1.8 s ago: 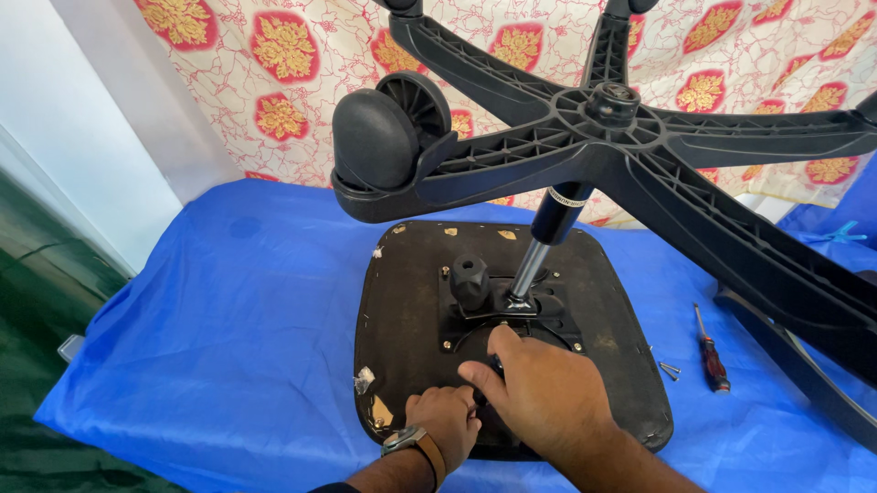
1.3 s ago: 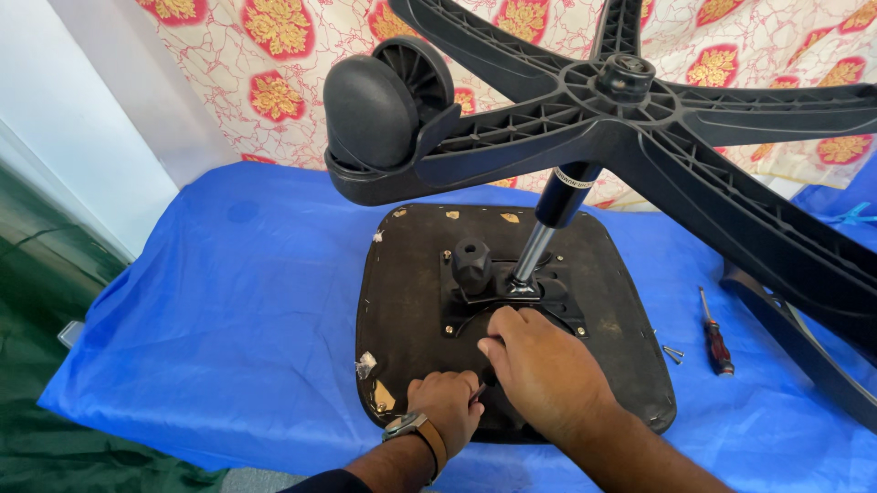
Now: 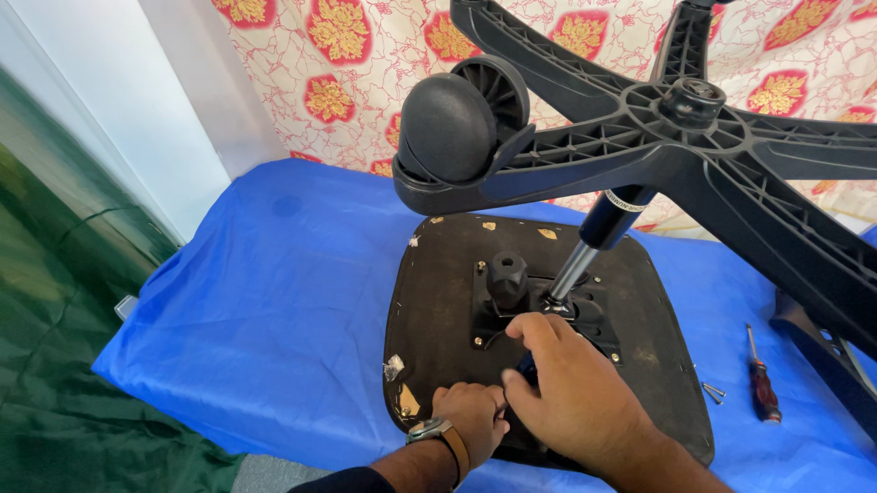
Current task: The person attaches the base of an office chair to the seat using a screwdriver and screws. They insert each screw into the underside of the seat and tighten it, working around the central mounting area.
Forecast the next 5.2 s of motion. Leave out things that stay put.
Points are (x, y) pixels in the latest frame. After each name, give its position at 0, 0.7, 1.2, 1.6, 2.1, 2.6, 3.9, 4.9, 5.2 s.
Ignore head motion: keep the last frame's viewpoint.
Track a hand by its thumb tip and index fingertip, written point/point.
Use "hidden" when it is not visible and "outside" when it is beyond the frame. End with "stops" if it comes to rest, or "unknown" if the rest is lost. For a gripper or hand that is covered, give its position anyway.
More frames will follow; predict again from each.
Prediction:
dark blue-handled screwdriver: (522, 373) (522, 390) (524, 394) (521, 394) (532, 389) (535, 393) (517, 380) (517, 365) (510, 372)
right hand: (508, 372)/(516, 327) (515, 368)/(535, 351) (521, 369)/(544, 357) (515, 373)/(537, 343) (541, 389)/(533, 354) (538, 389)/(532, 361) (489, 394)/(494, 337) (516, 371)/(508, 324) (506, 382)/(501, 343)

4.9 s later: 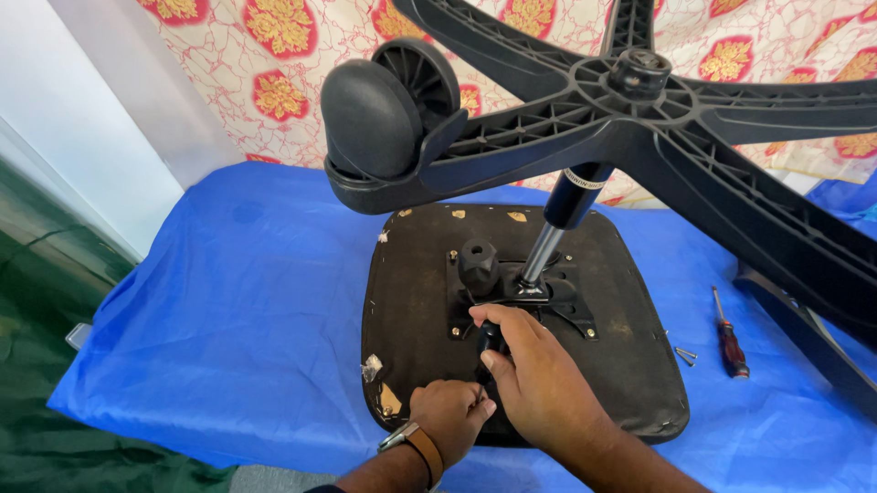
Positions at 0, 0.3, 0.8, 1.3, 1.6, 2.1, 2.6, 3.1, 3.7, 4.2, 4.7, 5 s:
right hand: (488, 357)/(477, 311) (480, 369)/(471, 331) (465, 360)/(473, 316) (473, 361)/(478, 324) (485, 355)/(492, 311) (485, 361)/(492, 321) (476, 366)/(485, 323) (475, 365)/(474, 316) (480, 361)/(486, 302) (483, 380)/(481, 348) (464, 374)/(471, 340) (478, 371)/(472, 334)

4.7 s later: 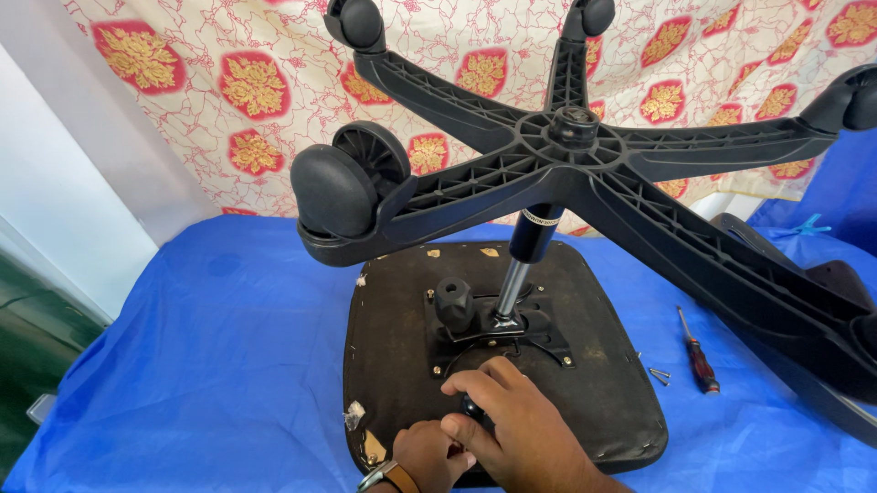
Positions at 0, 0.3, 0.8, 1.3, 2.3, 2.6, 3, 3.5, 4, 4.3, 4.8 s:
dark blue-handled screwdriver: (469, 411) (474, 407) (482, 408) (484, 411) (503, 418) (500, 419) (453, 410) (357, 436) (355, 429) (361, 431) (372, 440)
small metal screw: hidden hidden hidden hidden hidden hidden (396, 448) (299, 480) (261, 461) (244, 453) (230, 442)
left hand: (471, 459)/(459, 456) (473, 458)/(466, 458) (471, 460)/(467, 456) (480, 492)/(473, 456) (477, 478)/(469, 458) (467, 454)/(460, 452) (411, 434)/(414, 428) (333, 446)/(334, 443) (292, 443)/(292, 428) (274, 441)/(270, 437) (254, 440)/(246, 436)
right hand: (443, 422)/(450, 387) (457, 418)/(450, 381) (457, 410)/(474, 380) (466, 415)/(479, 385) (492, 414)/(504, 388) (490, 412)/(504, 386) (442, 399)/(460, 372) (357, 430)/(375, 396) (364, 428)/(386, 409) (374, 438)/(395, 420) (384, 445)/(406, 434)

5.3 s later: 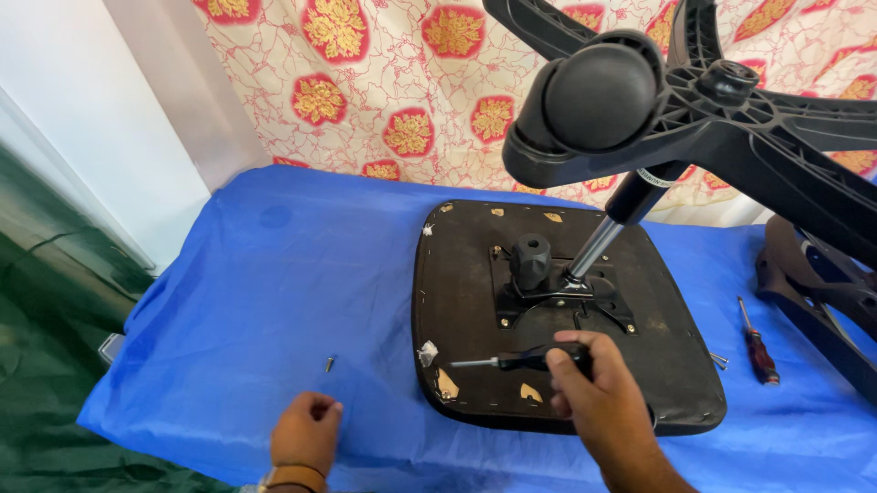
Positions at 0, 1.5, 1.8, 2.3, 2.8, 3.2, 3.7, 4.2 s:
dark blue-handled screwdriver: (528, 360) (476, 352) (476, 349) (465, 356) (463, 356) (459, 353) (454, 346) (447, 359)
left hand: (341, 401)/(332, 401) (451, 398)/(443, 388) (450, 399)/(442, 389) (454, 398)/(446, 392) (454, 395)/(445, 391) (452, 393)/(442, 391) (450, 390)/(442, 386) (449, 376)/(444, 379)
right hand: (551, 352)/(557, 343) (478, 354)/(477, 324) (476, 351)/(475, 323) (465, 359)/(462, 330) (461, 359)/(461, 329) (440, 355)/(474, 340) (438, 354)/(456, 332) (422, 370)/(453, 356)

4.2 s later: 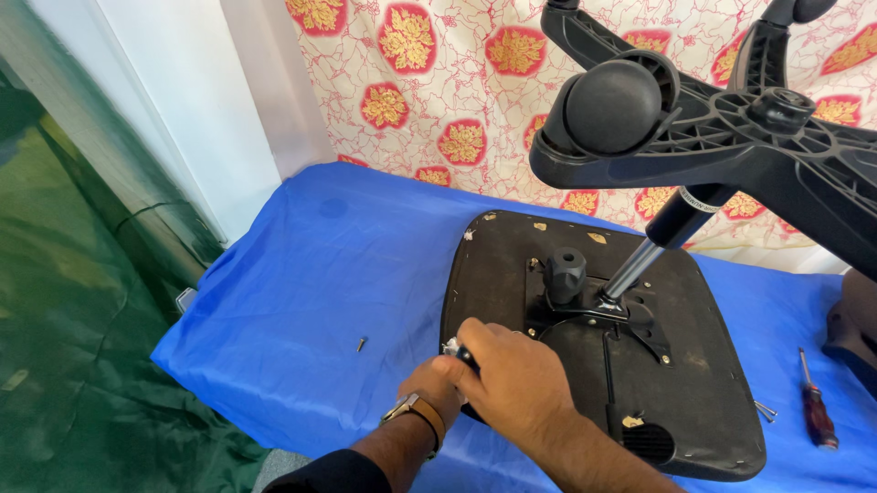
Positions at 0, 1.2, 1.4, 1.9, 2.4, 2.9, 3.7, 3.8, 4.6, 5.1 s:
dark blue-handled screwdriver: (465, 356) (477, 352) (480, 351) stops
right hand: (439, 363)/(472, 354) (459, 353)/(489, 341) (465, 350)/(493, 339) (469, 348)/(498, 335) (472, 346)/(501, 327) (473, 349)/(502, 329) (470, 358)/(476, 304) (474, 360)/(475, 302) (474, 356)/(473, 308) (484, 355)/(483, 298)

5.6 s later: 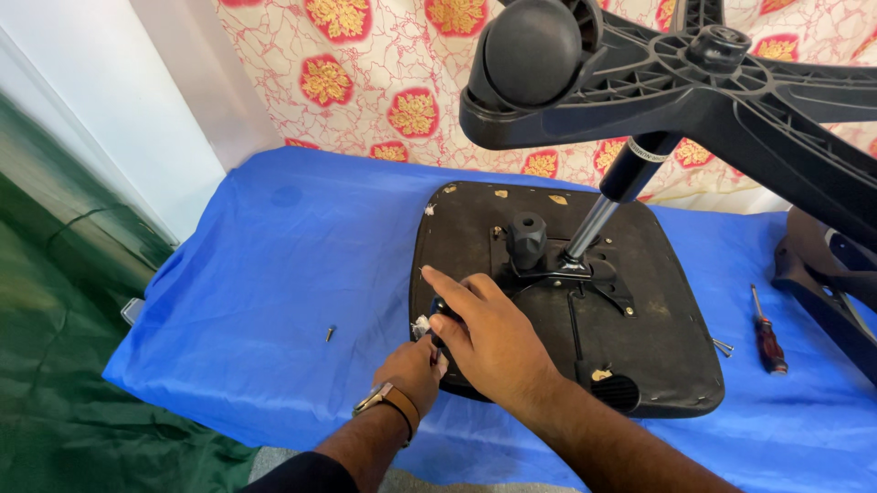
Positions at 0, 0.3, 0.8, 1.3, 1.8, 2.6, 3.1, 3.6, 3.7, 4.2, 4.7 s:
dark blue-handled screwdriver: (438, 316) (440, 318) (444, 318) (439, 324) (446, 324) (454, 321) (462, 320) (448, 324) stops
right hand: (435, 326)/(428, 274) (429, 323)/(429, 282) (435, 320)/(429, 274) (436, 329)/(420, 278) (442, 330)/(429, 277) (456, 328)/(445, 272) (465, 329)/(453, 267) (451, 333)/(432, 272) (450, 336)/(431, 275) (451, 335)/(431, 275) (453, 329)/(436, 270)

